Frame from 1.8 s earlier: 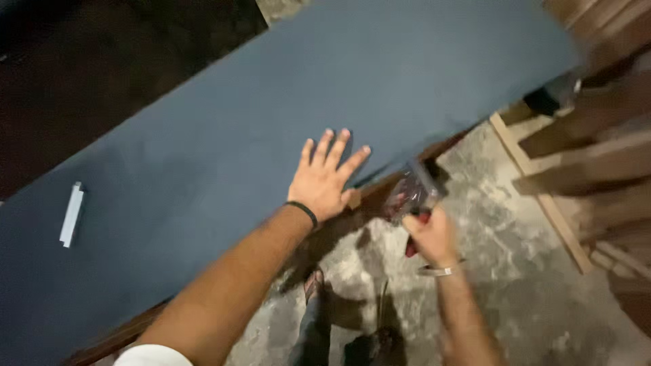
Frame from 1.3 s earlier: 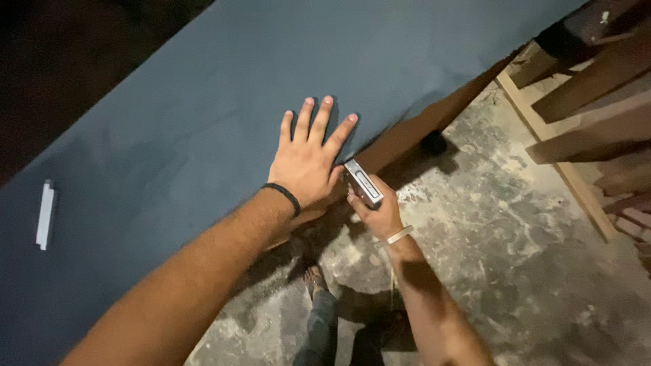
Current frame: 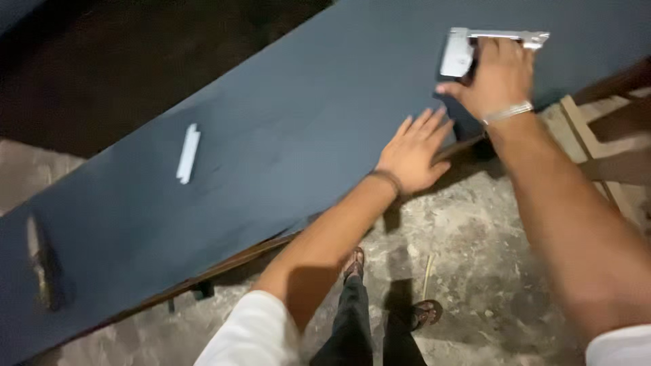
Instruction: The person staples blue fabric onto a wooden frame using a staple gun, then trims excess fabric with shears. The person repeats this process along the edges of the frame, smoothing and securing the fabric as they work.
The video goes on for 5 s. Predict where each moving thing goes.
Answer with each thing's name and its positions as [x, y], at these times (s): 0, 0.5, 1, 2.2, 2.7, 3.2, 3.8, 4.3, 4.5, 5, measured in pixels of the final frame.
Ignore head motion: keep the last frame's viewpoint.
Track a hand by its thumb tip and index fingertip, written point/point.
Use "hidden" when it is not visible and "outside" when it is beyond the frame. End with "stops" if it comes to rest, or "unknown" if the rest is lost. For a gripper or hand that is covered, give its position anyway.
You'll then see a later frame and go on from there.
silver staple gun with red handle: [483, 53] [476, 67] [476, 67] [476, 67] [476, 67] [472, 64] [374, 210] [370, 210] [373, 209] [362, 215]
blue fabric: [295, 153] [275, 154] [262, 156] [260, 141] [278, 149] [281, 153] stops
left hand: [437, 168]/[437, 120] [315, 212]/[321, 196] [329, 213]/[327, 207] [339, 179]/[328, 141] [357, 194]/[364, 154] [356, 196]/[366, 154] [354, 198]/[366, 154] [353, 198]/[367, 154] [344, 199]/[368, 154] [347, 201]/[367, 155]
right hand: [440, 87]/[484, 41] [360, 201]/[356, 178] [356, 200]/[351, 197] [361, 198]/[360, 198] [358, 198]/[363, 200] [447, 119]/[489, 49] [373, 226]/[374, 204] [366, 219]/[372, 206] [365, 224]/[371, 207] [361, 227]/[364, 211]

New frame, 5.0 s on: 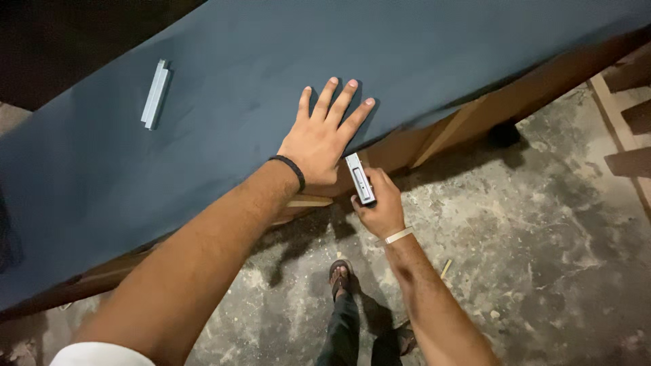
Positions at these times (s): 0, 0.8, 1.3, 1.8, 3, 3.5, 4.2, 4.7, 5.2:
silver staple gun with red handle: [360, 180] [459, 129] [469, 138] [464, 161] [431, 165] [431, 167] [403, 184] [397, 179] [387, 237]
left hand: [343, 159]/[370, 98] [400, 83]/[391, 35] [424, 121]/[459, 72] [409, 112]/[449, 74] [419, 123]/[448, 73] [415, 119]/[447, 73] [370, 147]/[386, 93] [372, 144]/[390, 90] [381, 145]/[390, 91]
right hand: [358, 197]/[363, 178] [434, 123]/[448, 118] [422, 141]/[449, 127] [481, 166]/[454, 148] [446, 150]/[427, 165] [438, 145]/[429, 163] [417, 177]/[401, 181] [401, 154]/[398, 179] [390, 213]/[371, 217]

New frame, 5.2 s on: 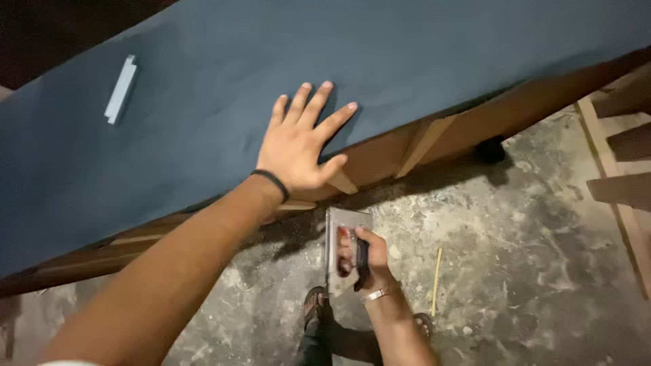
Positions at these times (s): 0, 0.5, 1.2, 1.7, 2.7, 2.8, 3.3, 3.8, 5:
silver staple gun with red handle: [348, 249] [285, 207] [304, 206] [291, 229] [273, 222] [272, 224] [275, 221] [243, 240] [249, 231]
left hand: [340, 158]/[351, 106] [247, 152]/[247, 114] [262, 187]/[275, 147] [253, 176]/[283, 151] [258, 177]/[280, 149] [258, 176]/[281, 149] [260, 179]/[281, 148] [219, 201]/[224, 162] [221, 201]/[223, 163]
right hand: [354, 225]/[337, 228] [289, 220]/[284, 201] [268, 189]/[287, 176] [304, 245]/[289, 220] [294, 221]/[276, 214] [296, 210]/[272, 210] [287, 192]/[279, 216] [263, 236]/[245, 234] [264, 215]/[251, 225]

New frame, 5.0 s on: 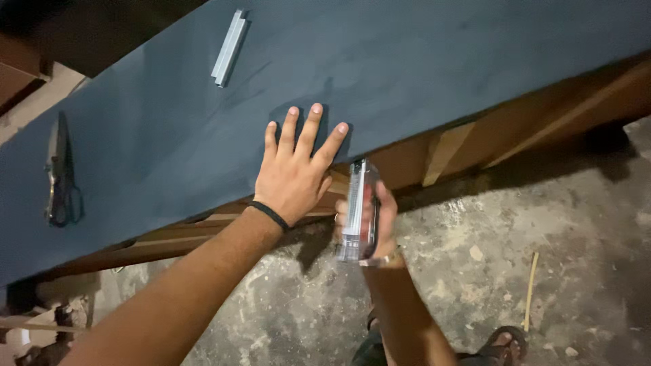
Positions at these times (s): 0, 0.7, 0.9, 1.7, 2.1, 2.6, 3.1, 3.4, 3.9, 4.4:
silver staple gun with red handle: [360, 211] [346, 220] [345, 219] [353, 226] [366, 218] [344, 221] [346, 221] [344, 222] [343, 201] [361, 217]
left hand: [331, 175]/[346, 125] [339, 181]/[344, 125] [341, 182]/[343, 124] [328, 182]/[338, 123] [324, 172]/[337, 128] [322, 174]/[337, 130] [318, 177]/[338, 126] [309, 184]/[332, 129] [302, 176]/[327, 132] [309, 178]/[328, 129]
right hand: [379, 193]/[363, 205] [370, 191]/[344, 210] [364, 188]/[338, 202] [369, 196]/[365, 222] [360, 247]/[355, 212] [372, 199]/[345, 207] [355, 192]/[350, 215] [353, 214]/[340, 219] [339, 220]/[343, 191] [356, 245]/[365, 214]

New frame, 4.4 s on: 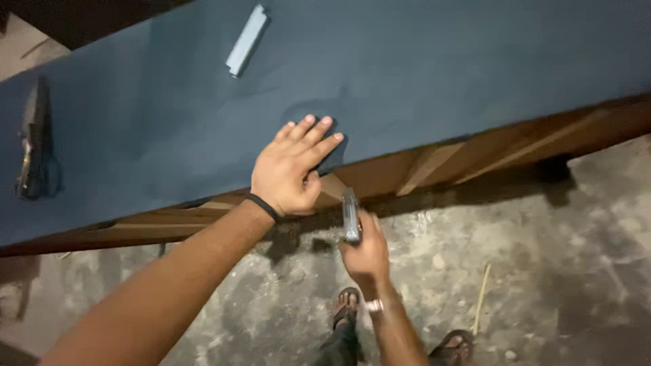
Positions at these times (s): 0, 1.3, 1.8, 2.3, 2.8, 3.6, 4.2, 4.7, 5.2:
silver staple gun with red handle: [351, 217] [400, 228] [645, 18] outside outside stops
large metal shears: [35, 139] [83, 132] [445, 22] outside outside stops
blue fabric: [351, 66] [351, 66] [351, 66] [351, 66] [351, 66] outside outside outside outside
left hand: [316, 175]/[340, 131] [114, 161]/[95, 164] [419, 86]/[403, 60] [600, 0]/outside outside outside outside outside outside
right hand: [345, 242]/[356, 214] [383, 272]/[411, 221] [571, 77]/outside outside outside outside outside outside outside

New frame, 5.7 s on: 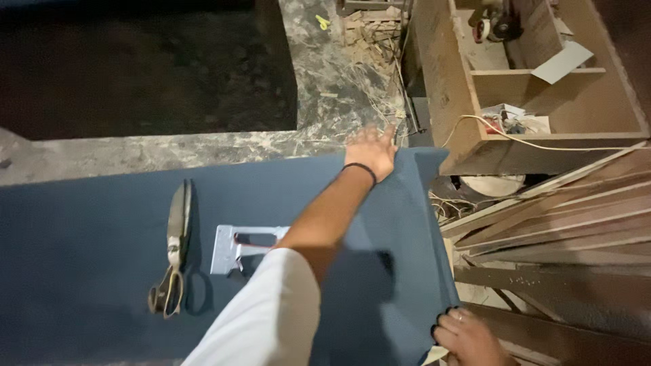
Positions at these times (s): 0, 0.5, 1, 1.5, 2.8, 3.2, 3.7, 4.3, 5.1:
large metal shears: [175, 250] [175, 250] [175, 250] [154, 279] outside outside outside outside outside
blue fabric: [203, 259] [200, 278] [141, 316] [136, 258] [204, 282] [208, 286] [203, 283] [203, 279] [278, 304]
left hand: [396, 146]/[391, 122] [453, 259]/[453, 227] [439, 336]/[431, 297] [200, 263]/[178, 252] [398, 334]/[397, 340] [395, 333]/[392, 333] [401, 341]/[396, 337] [401, 341]/[397, 340] [455, 342]/[450, 351]
right hand: [449, 350]/[445, 337] [458, 342]/[455, 335] [464, 344]/[459, 328] [351, 343]/[351, 299] outside outside outside outside outside

